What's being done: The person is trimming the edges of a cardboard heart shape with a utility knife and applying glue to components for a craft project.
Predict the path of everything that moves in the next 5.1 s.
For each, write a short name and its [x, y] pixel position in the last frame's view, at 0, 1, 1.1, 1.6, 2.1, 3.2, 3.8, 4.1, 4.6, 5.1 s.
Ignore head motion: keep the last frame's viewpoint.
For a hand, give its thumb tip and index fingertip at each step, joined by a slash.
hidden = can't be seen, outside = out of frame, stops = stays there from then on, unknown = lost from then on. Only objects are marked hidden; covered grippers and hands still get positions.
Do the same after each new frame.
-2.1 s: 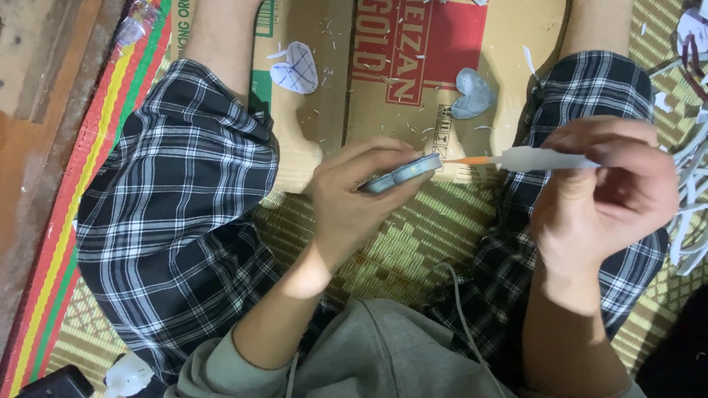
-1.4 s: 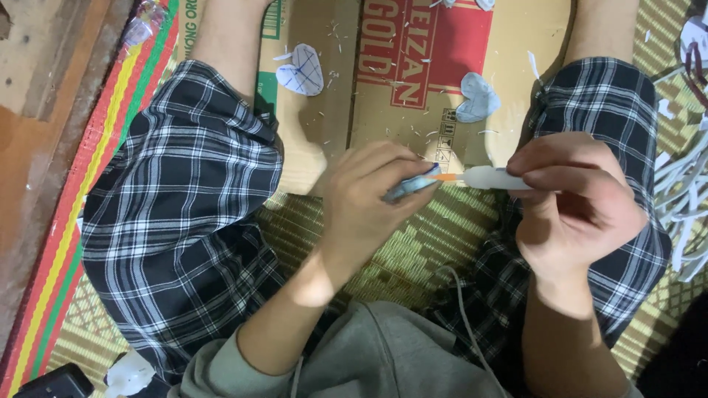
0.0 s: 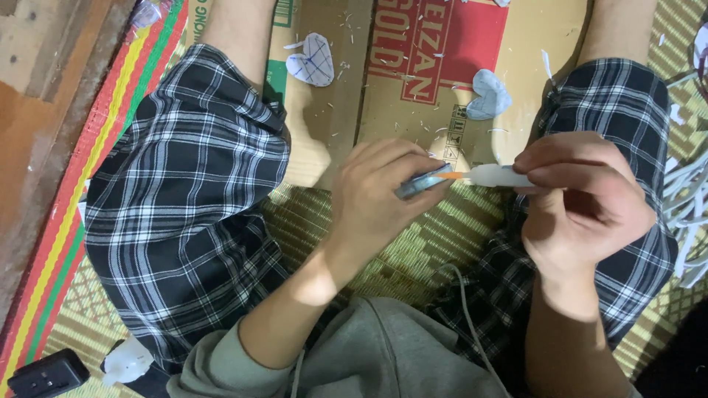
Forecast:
layered grey cardboard heart: [423, 182] [421, 180] [421, 180] [422, 181] [424, 183] [423, 182] [419, 177] [417, 157] [400, 89] [395, 102]
white glue bottle with orange nozzle: [498, 176] [512, 167] [512, 167] [514, 167] [515, 169] [515, 170] [550, 145] [574, 120] [541, 121] [516, 146]
left hand: [444, 185]/[438, 163] [446, 182]/[438, 164] [446, 181]/[439, 164] [447, 181]/[440, 166] [447, 186]/[441, 165] [447, 184]/[442, 166] [445, 180]/[436, 158] [422, 155]/[413, 132] [378, 122]/[376, 102] [383, 133]/[381, 105]
right hand: [526, 169]/[535, 180] [545, 164]/[558, 159] [544, 163]/[557, 160] [550, 167]/[563, 163] [549, 170]/[564, 166] [553, 172]/[565, 170] [585, 147]/[614, 142] [609, 127]/[631, 108] [573, 133]/[587, 122] [544, 158]/[572, 144]

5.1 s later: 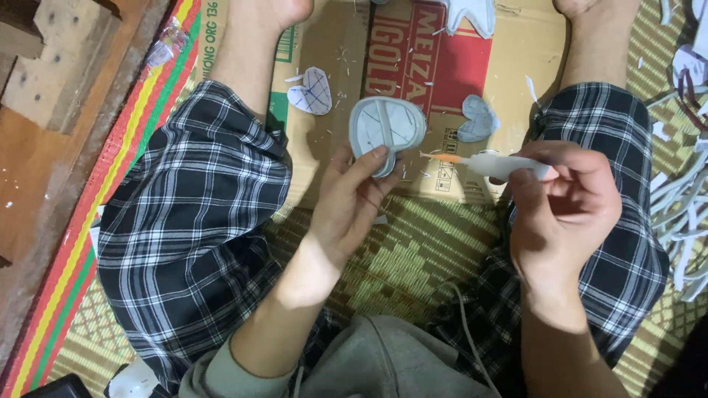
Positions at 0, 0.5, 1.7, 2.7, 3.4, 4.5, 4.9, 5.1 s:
layered grey cardboard heart: [386, 130] [390, 137] [402, 146] [409, 149] [386, 136] [409, 154] [409, 154] [410, 161]
white glue bottle with orange nozzle: [494, 166] [481, 170] [478, 176] [485, 175] [449, 184] hidden hidden hidden
left hand: [375, 158]/[374, 133] [383, 161]/[377, 127] [393, 170]/[385, 129] [398, 173]/[389, 133] [400, 158]/[354, 113] [419, 177]/[386, 123] [420, 176]/[389, 126] [426, 180]/[400, 133]
right hand: [521, 176]/[542, 162] [502, 177]/[524, 163] [498, 186]/[522, 180] [509, 181]/[528, 178] [458, 181]/[456, 162] [436, 159]/[436, 138] [432, 156]/[435, 134] [435, 152]/[431, 134]

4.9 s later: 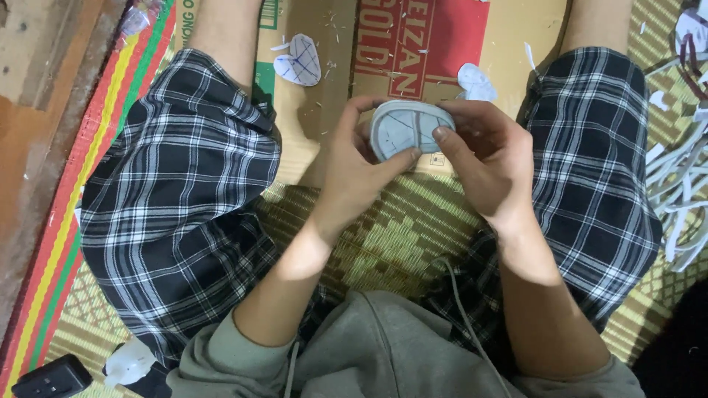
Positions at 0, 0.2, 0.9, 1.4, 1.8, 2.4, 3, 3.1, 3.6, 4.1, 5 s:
layered grey cardboard heart: [410, 129] [412, 138] [412, 137] [415, 140] [419, 140] [420, 143] [440, 132] [437, 131] [433, 131] [435, 128] [451, 142]
left hand: [421, 153]/[389, 100] [428, 157]/[401, 108] [416, 139]/[390, 121] [420, 142]/[390, 120] [420, 147]/[396, 117] [421, 144]/[408, 123] [418, 141]/[400, 115] [416, 137]/[395, 116] [425, 140]/[428, 123] [425, 139]/[421, 127] [403, 153]/[394, 145]
right hand: [435, 131]/[438, 107] [437, 127]/[434, 108] [426, 142]/[434, 92] [433, 146]/[433, 105] [426, 156]/[439, 99] [420, 157]/[438, 103] [448, 128]/[473, 82] [453, 122]/[471, 82] [446, 122]/[458, 86] [450, 121]/[458, 85] [453, 140]/[461, 101]

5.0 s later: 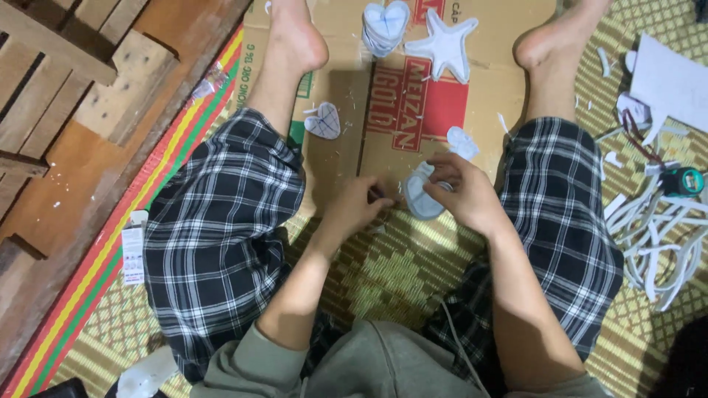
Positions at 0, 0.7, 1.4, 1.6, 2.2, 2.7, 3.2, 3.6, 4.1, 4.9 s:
layered grey cardboard heart: [425, 191] [420, 176] [404, 163] [396, 161] [395, 163] [394, 165] [401, 170] [420, 189] [437, 328] [456, 288]
left hand: [390, 202]/[382, 198] [400, 183]/[396, 167] [395, 166]/[380, 150] [391, 165]/[375, 149] [391, 165]/[376, 149] [389, 173]/[376, 152] [396, 176]/[384, 156] [413, 201]/[399, 172] [426, 371]/[427, 332] [273, 355]/[262, 318]
right hand: [426, 189]/[429, 163] [430, 172]/[437, 146] [409, 184]/[411, 160] [447, 166]/[449, 144] [428, 169]/[433, 150] [593, 157]/[593, 155] [587, 253]/[592, 229] [581, 262]/[584, 264] [453, 325]/[448, 291] [471, 278]/[455, 271]

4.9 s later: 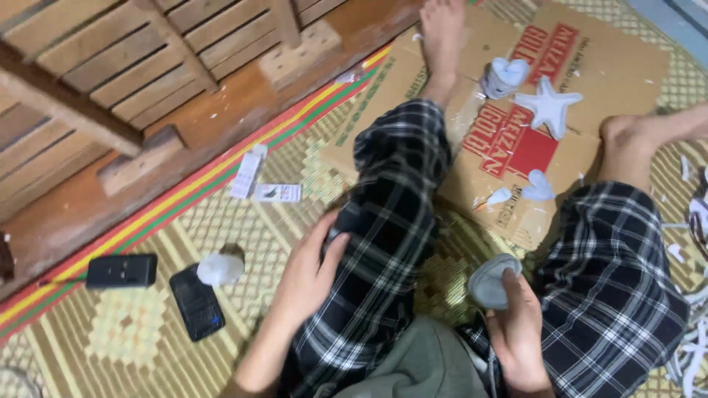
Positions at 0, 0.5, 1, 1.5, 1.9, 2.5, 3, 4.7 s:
layered grey cardboard heart: [493, 282] [465, 304] [452, 322] [460, 329] [454, 312] [459, 307] [506, 208] [511, 19]
left hand: [344, 241]/[342, 214] [432, 340]/[421, 272] [435, 332]/[439, 315] [434, 332]/[436, 313] [430, 319]/[433, 301] [436, 313]/[439, 297] [454, 203]/[470, 193] [466, 16]/outside
right hand: [511, 274]/[496, 267] [471, 310]/[476, 281] [466, 333]/[463, 302] [634, 339]/[644, 336] [579, 325]/[606, 335] [565, 330]/[591, 333] [594, 222]/[617, 218] outside

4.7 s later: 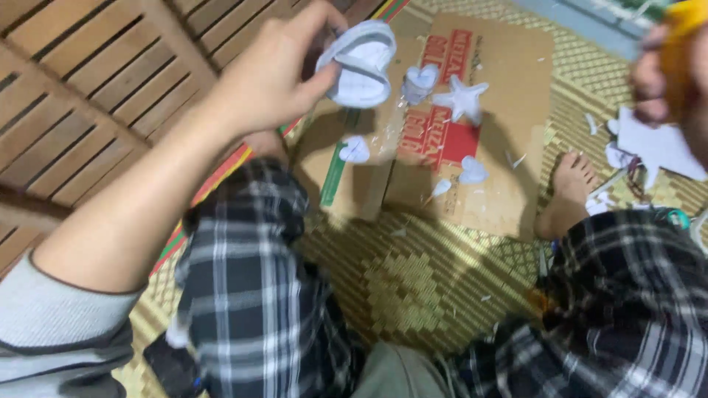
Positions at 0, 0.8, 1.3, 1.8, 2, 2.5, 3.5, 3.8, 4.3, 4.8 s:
layered grey cardboard heart: [357, 64] [448, 73] [447, 83] [457, 77] [455, 90] [443, 98] [424, 98] [425, 113] [437, 109] [462, 80]
knife with yellow handle: [684, 39] [526, 18] [514, 28] [522, 38] [490, 43] [483, 55] [461, 86] [452, 102] [512, 46] [563, 20]
left hand: [328, 70]/[340, 39] [428, 77]/[435, 54] [457, 79]/[453, 65] [456, 79]/[459, 55] [459, 89]/[458, 66] [453, 107]/[457, 81] [433, 75]/[441, 68] [440, 93]/[447, 84] [450, 104]/[454, 94] [447, 97]/[453, 64]
right hand: [702, 21]/[627, 45] [485, 69]/[478, 78] [477, 80]/[468, 89] [555, 40]/[488, 57] [519, 58]/[476, 69] [508, 72]/[478, 80] [485, 111]/[475, 110] [478, 125]/[477, 119] [468, 119]/[481, 96] [509, 85]/[531, 66]

